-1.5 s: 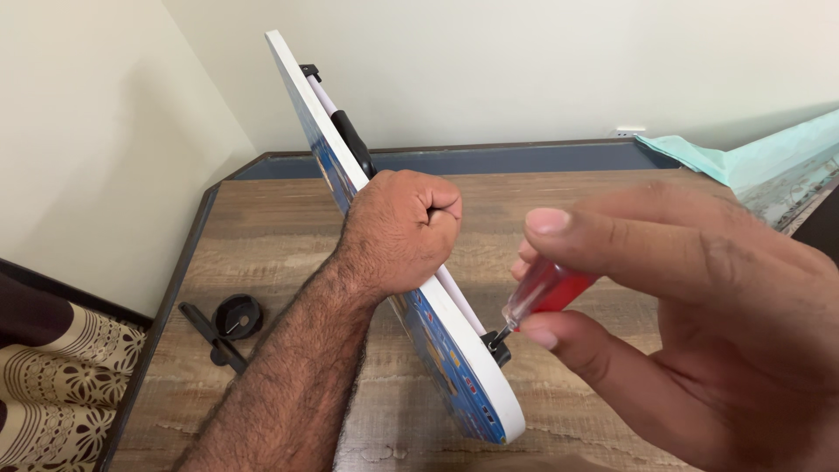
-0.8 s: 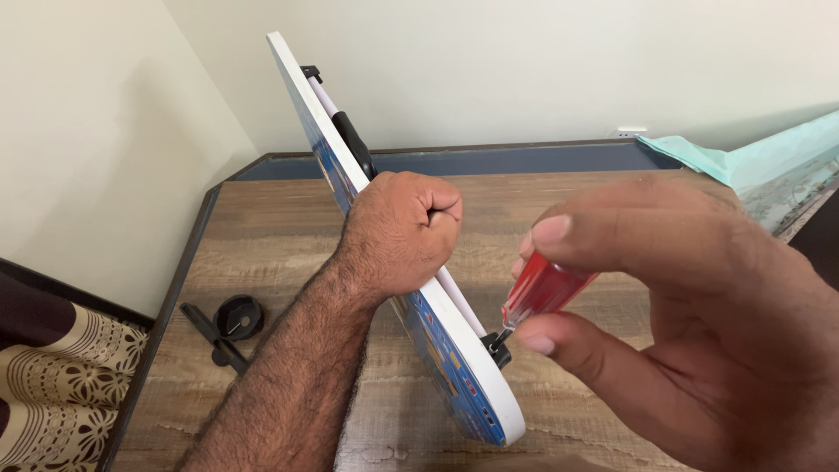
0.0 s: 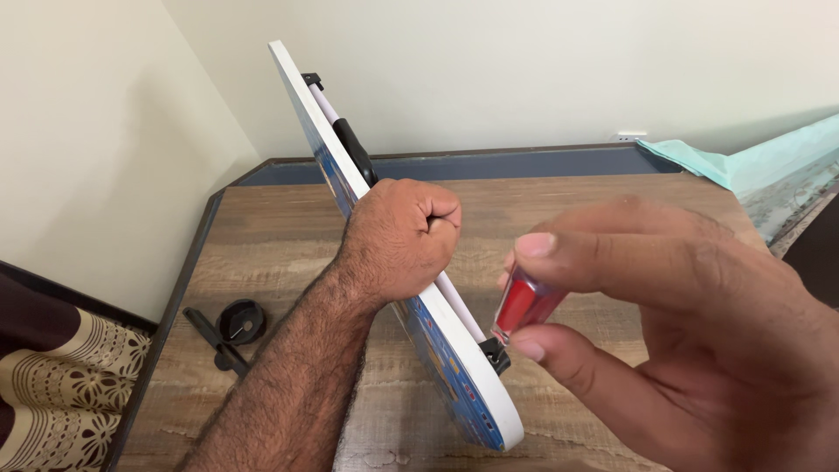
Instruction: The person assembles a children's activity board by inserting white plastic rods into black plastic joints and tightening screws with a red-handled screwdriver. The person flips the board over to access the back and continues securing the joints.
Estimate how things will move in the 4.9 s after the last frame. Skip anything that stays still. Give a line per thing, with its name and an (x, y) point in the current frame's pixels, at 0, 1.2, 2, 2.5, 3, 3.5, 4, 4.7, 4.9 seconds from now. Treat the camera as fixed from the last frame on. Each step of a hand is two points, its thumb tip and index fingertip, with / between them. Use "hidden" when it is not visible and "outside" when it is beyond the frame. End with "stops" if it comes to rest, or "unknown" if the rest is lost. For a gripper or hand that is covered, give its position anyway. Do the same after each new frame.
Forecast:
red-handled screwdriver: (526, 300) (521, 321) (510, 337) (519, 333) (525, 316) (532, 315) (526, 321) (522, 322) (519, 319)
right hand: (519, 338)/(534, 246) (512, 349)/(524, 272) (511, 368)/(512, 291) (508, 364)/(512, 281) (518, 350)/(516, 260) (526, 358)/(527, 249) (504, 369)/(512, 262) (525, 358)/(524, 268) (523, 357)/(520, 268)

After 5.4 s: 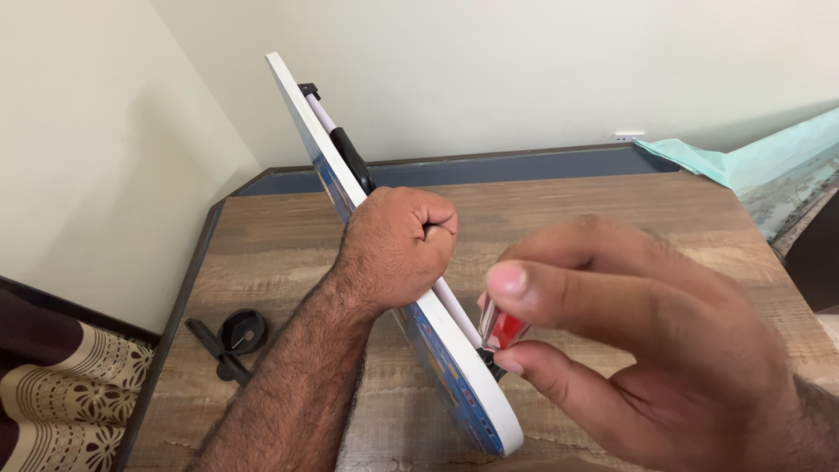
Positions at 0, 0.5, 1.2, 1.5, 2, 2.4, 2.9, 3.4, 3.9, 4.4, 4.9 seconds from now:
red-handled screwdriver: (503, 325) (498, 319) (505, 319) (500, 328) (507, 319) (503, 321) (503, 321) (518, 315) (514, 322) (510, 334) (508, 337)
right hand: (506, 360)/(503, 274) (502, 357)/(491, 272) (506, 358)/(500, 268) (501, 361)/(489, 283) (506, 354)/(506, 273) (491, 354)/(477, 289) (506, 354)/(491, 276) (513, 343)/(503, 269) (516, 362)/(502, 273) (516, 367)/(510, 280) (511, 365)/(488, 293)

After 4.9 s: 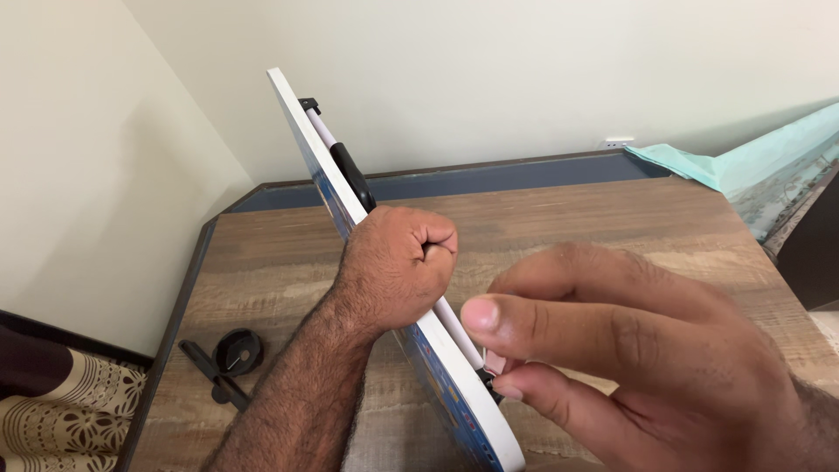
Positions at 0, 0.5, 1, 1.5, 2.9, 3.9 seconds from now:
red-handled screwdriver: (499, 357) (503, 351) (491, 372) (486, 368) (497, 364) (511, 356)
right hand: (504, 383)/(478, 314) (508, 387)/(487, 301) (502, 398)/(466, 331) (498, 412)/(452, 320) (487, 426)/(493, 331) (546, 376)/(522, 338)

